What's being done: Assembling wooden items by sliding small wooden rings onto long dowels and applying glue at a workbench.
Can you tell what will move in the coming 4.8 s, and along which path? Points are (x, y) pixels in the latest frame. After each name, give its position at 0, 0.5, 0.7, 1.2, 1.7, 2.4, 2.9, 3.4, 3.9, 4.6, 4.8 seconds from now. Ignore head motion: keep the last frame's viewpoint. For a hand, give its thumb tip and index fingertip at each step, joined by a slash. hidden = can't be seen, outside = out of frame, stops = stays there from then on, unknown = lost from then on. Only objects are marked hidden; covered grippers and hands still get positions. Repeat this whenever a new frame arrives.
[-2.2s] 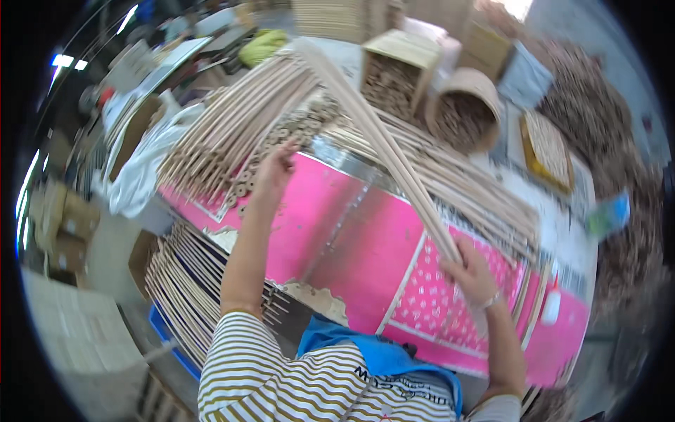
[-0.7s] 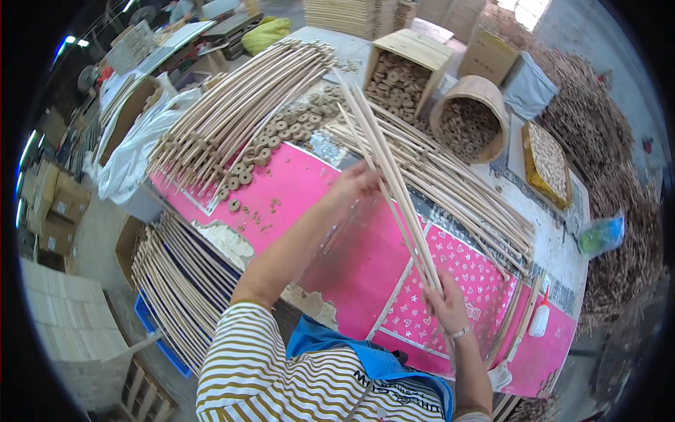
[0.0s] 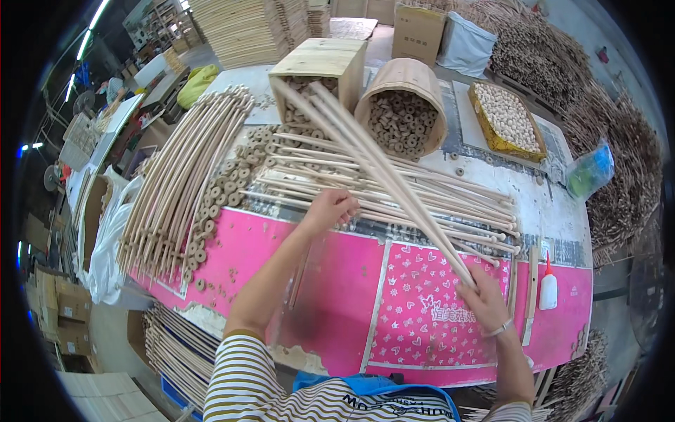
bundle of long wooden dowels: (403, 192) (482, 249) (450, 254) (465, 264) (470, 265) (472, 254) (433, 253) (407, 263) (390, 272) (372, 200) (364, 227)
handful of small wooden rings: hidden hidden hidden hidden (392, 137) (388, 138) (359, 151) (326, 173) (305, 203) (256, 236) (261, 230)
left hand: (356, 200)/(357, 206) (406, 159)/(411, 137) (374, 144)/(380, 127) (378, 147)/(390, 132) (390, 148)/(399, 135) (391, 125)/(394, 126) (369, 143)/(369, 144) (336, 163)/(337, 161) (314, 193)/(314, 188) (243, 219)/(255, 214) (243, 218)/(258, 211)
right hand: (462, 286)/(461, 271) (476, 342)/(472, 332) (455, 336)/(450, 333) (453, 351)/(449, 349) (455, 348)/(451, 341) (459, 344)/(459, 341) (439, 353)/(438, 345) (426, 371)/(424, 364) (417, 367)/(417, 358) (422, 246)/(425, 232) (418, 285)/(415, 277)

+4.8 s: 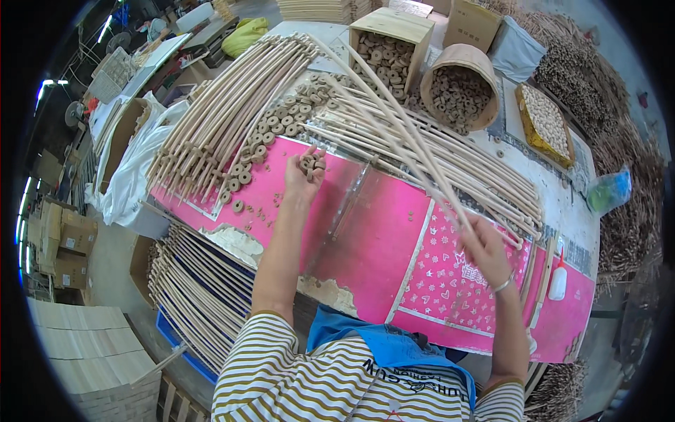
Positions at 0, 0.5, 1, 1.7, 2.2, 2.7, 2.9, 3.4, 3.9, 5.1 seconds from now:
bundle of long wooden dowels: (425, 171) (415, 212) (415, 216) (409, 190) (397, 205) (409, 225) (408, 226) (420, 179) (405, 220) (452, 217)
handful of small wooden rings: (311, 165) (319, 153) (324, 156) (361, 188) (323, 176) (308, 169) (310, 170) (363, 189) (309, 167) (380, 216)
left hand: (296, 149)/(312, 146) (308, 138)/(321, 135) (319, 139)/(331, 137) (362, 159)/(375, 164) (321, 157)/(329, 148) (309, 147)/(314, 143) (312, 148)/(320, 146) (367, 166)/(374, 161) (294, 142)/(315, 143) (398, 200)/(404, 201)
right hand: (464, 232)/(460, 226) (454, 295)/(451, 291) (449, 299)/(446, 295) (451, 261)/(449, 254) (456, 274)/(452, 266) (453, 294)/(452, 287) (453, 293)/(450, 286) (463, 235)/(464, 227) (465, 284)/(462, 270) (462, 217)/(474, 197)

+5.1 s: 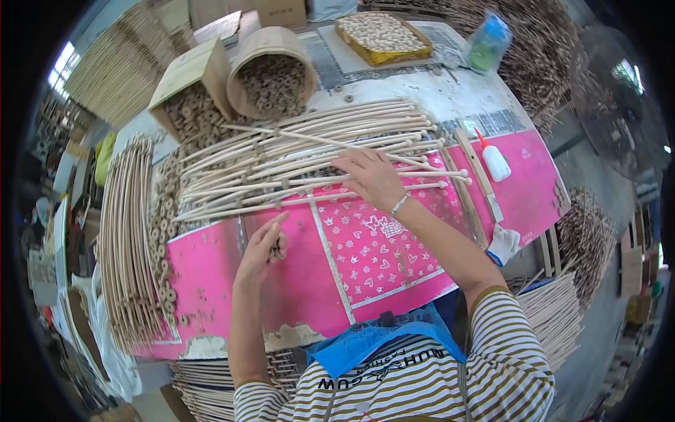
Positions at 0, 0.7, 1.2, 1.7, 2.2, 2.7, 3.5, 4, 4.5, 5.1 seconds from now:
bundle of long wooden dowels: (337, 195) (348, 195) (338, 175) hidden hidden hidden hidden hidden hidden hidden
handful of small wooden rings: (276, 248) (299, 225) (302, 203) (300, 200) (319, 201) (330, 206) (335, 208) (328, 207) (312, 205) (315, 204)
bundle of long wooden dowels: hidden hidden hidden hidden hidden hidden (527, 347) (526, 346) (528, 341) (541, 352)
left hand: (278, 224)/(287, 216) (307, 206)/(315, 198) (317, 183)/(322, 184) (319, 180)/(321, 180) (332, 184)/(327, 190) (343, 187)/(340, 194) (348, 190)/(347, 196) (341, 189)/(340, 196) (322, 182)/(326, 182) (327, 184)/(329, 182)
right hand: (345, 190)/(340, 165) (370, 192)/(364, 185) (428, 205)/(432, 189) (506, 344)/(512, 352) (503, 340)/(508, 352) (507, 340)/(517, 357) (508, 340)/(513, 355) (507, 341)/(514, 356) (509, 339)/(514, 348) (545, 351)/(548, 343)

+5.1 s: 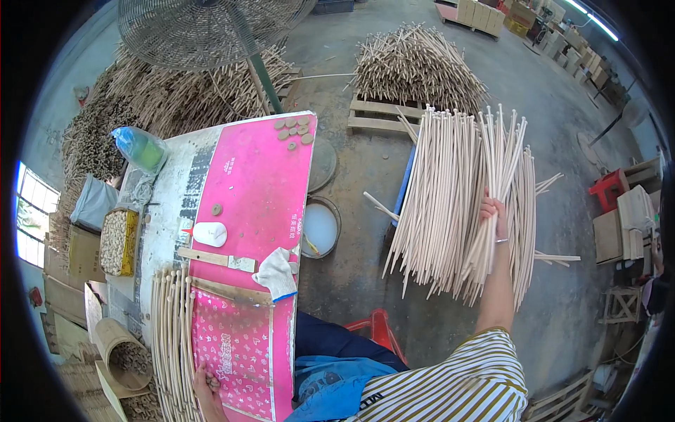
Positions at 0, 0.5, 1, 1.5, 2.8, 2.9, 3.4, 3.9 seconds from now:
handful of small wooden rings: (212, 382) (210, 381) (165, 403) hidden outside outside outside outside
bundle of long wooden dowels: (491, 200) (469, 199) (179, 272) (132, 358) (252, 409) (254, 408) (204, 400) (181, 372)
left hand: (199, 368)/(201, 362) (197, 368)/(199, 360) (175, 407)/(152, 353) (190, 389)/(161, 378) outside outside outside outside
right hand: (492, 199)/(484, 189) (452, 214)/(452, 196) (203, 366)/(181, 328) (205, 385)/(195, 376) (264, 385)/(249, 381) (263, 385)/(250, 380) (228, 385)/(218, 378) (228, 371)/(225, 363)

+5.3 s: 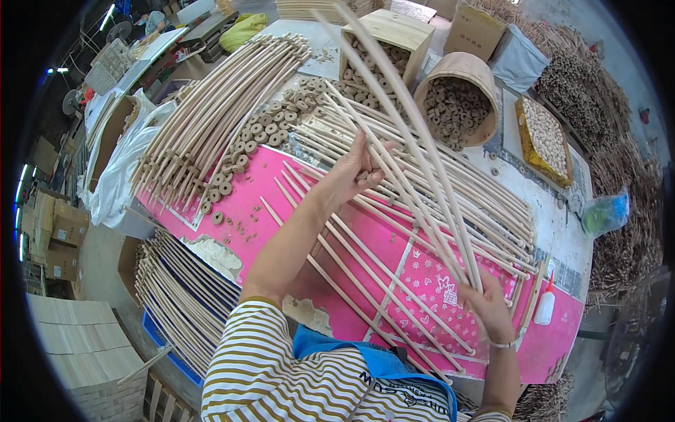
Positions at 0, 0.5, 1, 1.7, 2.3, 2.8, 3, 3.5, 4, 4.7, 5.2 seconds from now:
handful of small wooden rings: (365, 174) (322, 130) (302, 115) (312, 125) (310, 131) (356, 147) (328, 145) (331, 164) (329, 164) (299, 146) hidden
bundle of long wooden dowels: (430, 200) (435, 185) (408, 192) (412, 197) (411, 199) (422, 168) (429, 164) (441, 184) (427, 200) (432, 215) (426, 211)
left hand: (364, 132)/(393, 151) (327, 111)/(330, 102) (313, 96)/(318, 95) (315, 108)/(323, 105) (318, 105)/(330, 109) (373, 131)/(379, 129) (335, 135)/(339, 122) (336, 162)/(345, 149) (333, 162)/(338, 149) (293, 133)/(302, 125) (323, 137)/(316, 126)
right hand: (461, 290)/(459, 277) (475, 273)/(472, 258) (464, 293)/(463, 286) (462, 297)/(460, 286) (461, 296)/(460, 288) (460, 235)/(456, 228) (471, 213)/(470, 209) (465, 216)/(470, 208) (442, 243)/(450, 236) (472, 283)/(468, 281) (461, 276)/(459, 277)

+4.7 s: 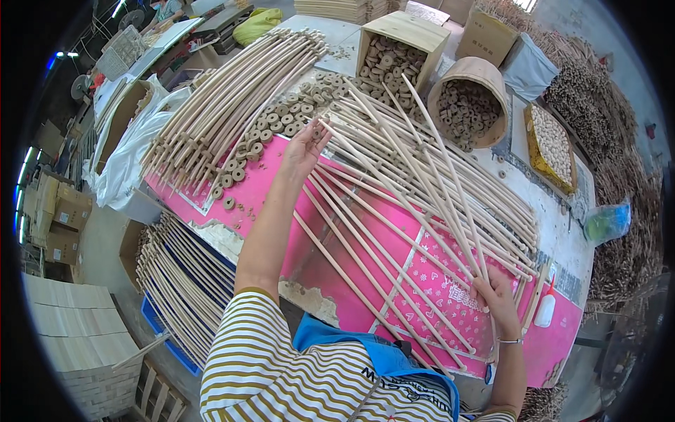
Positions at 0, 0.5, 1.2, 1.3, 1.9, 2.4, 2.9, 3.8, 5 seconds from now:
bundle of long wooden dowels: (441, 211) (436, 207) (531, 186) (537, 198) (517, 206) (516, 211) (515, 215) (519, 218) (473, 183)
handful of small wooden rings: hidden hidden (457, 137) (465, 139) (461, 140) (459, 141) (459, 141) (446, 121) (420, 146)
left hand: (310, 125)/(318, 118) (339, 130)/(332, 120) (457, 148)/(460, 136) (463, 151)/(470, 136) (459, 154)/(467, 142) (459, 154)/(467, 138) (457, 151)/(465, 141) (453, 108)/(454, 108) (428, 126)/(432, 131)
right hand: (477, 278)/(473, 277) (467, 271)/(465, 272) (528, 258)/(526, 254) (528, 272)/(526, 267) (513, 282)/(511, 280) (509, 285)/(508, 281) (508, 288)/(507, 284) (511, 299)/(509, 299) (483, 246)/(484, 246)

